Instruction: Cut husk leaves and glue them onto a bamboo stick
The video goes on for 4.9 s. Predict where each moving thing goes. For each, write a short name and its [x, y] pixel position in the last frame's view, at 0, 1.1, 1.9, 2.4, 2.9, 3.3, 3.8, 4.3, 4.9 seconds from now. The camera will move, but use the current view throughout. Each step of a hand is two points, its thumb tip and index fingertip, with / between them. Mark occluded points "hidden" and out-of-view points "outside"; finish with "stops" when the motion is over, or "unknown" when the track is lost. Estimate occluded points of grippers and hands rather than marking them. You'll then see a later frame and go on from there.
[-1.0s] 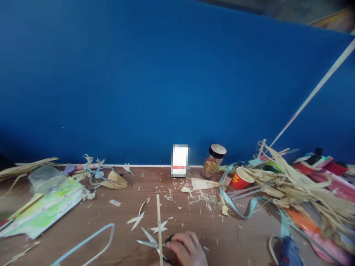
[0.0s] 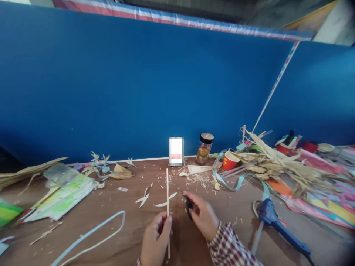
thin bamboo stick: [168, 207] [170, 207] [178, 210] [187, 195] [177, 191] [173, 197] [176, 199] stops
black-handled scissors: [187, 202] [214, 183] [206, 188] stops
small cut husk leaf: [162, 205] [162, 205] [162, 205] [162, 205] [162, 205] [165, 206] [163, 213] [173, 213] [174, 210]
left hand: [173, 216]/[174, 214] [171, 220]/[174, 214] [178, 230]/[182, 223] [178, 228]/[185, 230] [159, 208]/[162, 204] [158, 208]/[161, 211] [162, 206]/[162, 208] [169, 217]/[171, 213] [146, 198]/[154, 196]
right hand: [189, 210]/[184, 193] [211, 189]/[212, 181] [209, 191]/[207, 191] [180, 217]/[173, 215] [183, 194]/[180, 187] [182, 203]/[176, 197] stops

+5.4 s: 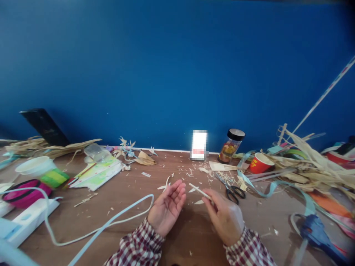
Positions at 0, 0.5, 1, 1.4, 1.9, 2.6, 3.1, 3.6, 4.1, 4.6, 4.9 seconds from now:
thin bamboo stick: [204, 194] [202, 199] [193, 199] [192, 201] [196, 202] [197, 194] [198, 195] [195, 200] [193, 202] [200, 194] [193, 203]
small cut husk leaf: [199, 202] [198, 206] [189, 194] [191, 194] [195, 197] [196, 196] [198, 196] [197, 198] [196, 205] [197, 200] [197, 199]
left hand: [172, 186]/[178, 182] [194, 206]/[197, 200] [187, 197]/[190, 203] [189, 200]/[192, 209] [194, 206]/[197, 211] [187, 198]/[191, 197] [182, 195]/[186, 191] [193, 204]/[194, 216] [195, 209]/[195, 221] [193, 207]/[194, 217] [194, 207]/[195, 216]
right hand: [207, 199]/[203, 192] [206, 203]/[200, 193] [203, 203]/[195, 196] [199, 205]/[194, 202] [201, 204]/[195, 198] [205, 199]/[197, 195] [205, 199]/[197, 196] [201, 202]/[195, 199] [199, 203]/[193, 205] [207, 197]/[202, 185] [198, 206]/[194, 204]

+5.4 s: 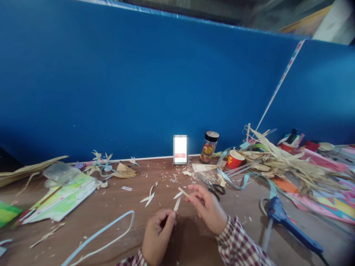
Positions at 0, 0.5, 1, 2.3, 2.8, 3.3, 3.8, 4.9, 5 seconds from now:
thin bamboo stick: [187, 195] [181, 202] [184, 204] [182, 203] [177, 212] [181, 207] [176, 213] [186, 199] [186, 199]
small cut husk leaf: [177, 205] [180, 210] [182, 220] [174, 206] [176, 216] [173, 207] [176, 217] [170, 206] [170, 206]
left hand: [174, 213]/[177, 222] [177, 218]/[179, 229] [177, 224]/[179, 233] [175, 210]/[175, 216] [179, 215]/[179, 225] [175, 211]/[175, 215] [178, 214]/[178, 223] [145, 202]/[148, 195] [143, 202]/[146, 198]
right hand: [191, 196]/[188, 190] [189, 200]/[185, 206] [185, 216]/[182, 214] [188, 204]/[179, 197] [181, 211]/[176, 216] [186, 205]/[182, 193] [180, 212]/[177, 215] [190, 199]/[187, 201] [190, 200]/[187, 203]

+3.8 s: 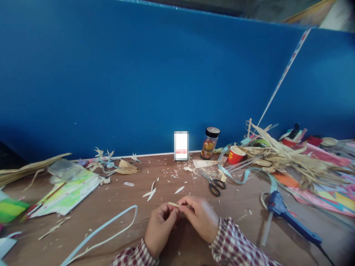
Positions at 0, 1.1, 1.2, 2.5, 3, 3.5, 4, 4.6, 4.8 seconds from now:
thin bamboo stick: [177, 206] [187, 193] [187, 193] [179, 204] [178, 207] [177, 207] [196, 184] [179, 207] [179, 207]
small cut husk leaf: [177, 210] [171, 200] stops
small cut husk leaf: [147, 194] [150, 194] [150, 194] [181, 202] [180, 202] [179, 210] [179, 204] [178, 202] [179, 209]
left hand: [179, 208]/[179, 216] [147, 196]/[150, 190] [145, 196]/[148, 193] [180, 208]/[176, 196] [180, 210]/[180, 219] [181, 211]/[180, 220] [179, 212]/[181, 223] [179, 209]/[180, 219] [180, 212]/[182, 221]
right hand: [181, 206]/[178, 208] [191, 194]/[188, 196] [191, 194]/[188, 197] [182, 205]/[181, 208] [182, 206]/[179, 208] [181, 207]/[179, 211] [198, 186]/[194, 187] [184, 207]/[179, 202] [181, 207]/[176, 213]

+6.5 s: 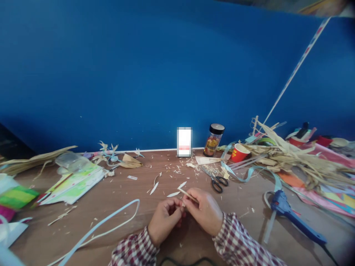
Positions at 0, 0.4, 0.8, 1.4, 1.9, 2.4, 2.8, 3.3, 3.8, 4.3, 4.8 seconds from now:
thin bamboo stick: [189, 196] [183, 196] [181, 201] [183, 200] [182, 201] [182, 199] [181, 199] [193, 187] [190, 188] [189, 190] [189, 192]
small cut husk leaf: [183, 206] [177, 191] [181, 197] [182, 198] [182, 203] [179, 193] [182, 203] [168, 184] [174, 198] stops
left hand: [187, 206]/[186, 210] [179, 197]/[179, 204] [182, 202]/[182, 210] [182, 202]/[184, 210] [183, 203]/[185, 212] [180, 199]/[183, 206] [184, 205]/[187, 216] [163, 192]/[166, 187] [162, 192]/[164, 192] [152, 192]/[152, 197] [152, 191]/[152, 190]
right hand: [186, 199]/[186, 204] [188, 196]/[181, 190] [186, 201]/[182, 203] [187, 202]/[184, 203] [184, 199]/[182, 207] [188, 199]/[183, 188] [187, 195]/[184, 199] [196, 187]/[192, 187] [195, 189]/[190, 190] [193, 191]/[189, 192] [192, 192]/[189, 193]

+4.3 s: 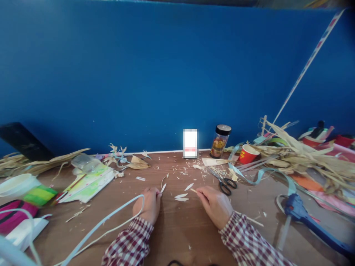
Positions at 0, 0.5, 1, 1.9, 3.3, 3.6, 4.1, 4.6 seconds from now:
thin bamboo stick: [196, 191] [196, 194] [196, 195] [191, 195] [189, 201] [188, 202] [190, 202] [201, 184]
small cut husk leaf: [163, 188] [162, 188] [164, 190] [192, 197] [191, 196] [189, 202] [190, 199] [193, 199]
left hand: [160, 193]/[160, 198] [160, 192]/[159, 191] [158, 192]/[160, 195] [187, 197]/[187, 204] [192, 203]/[190, 212] [192, 206]/[192, 213] [191, 205]/[191, 216] [191, 205]/[194, 213]
right hand: [201, 192]/[197, 193] [199, 194]/[196, 195] [199, 195]/[196, 195] [194, 196]/[191, 194] [193, 201]/[191, 204] [192, 201]/[190, 206] [193, 201]/[191, 206] [204, 186]/[199, 184]

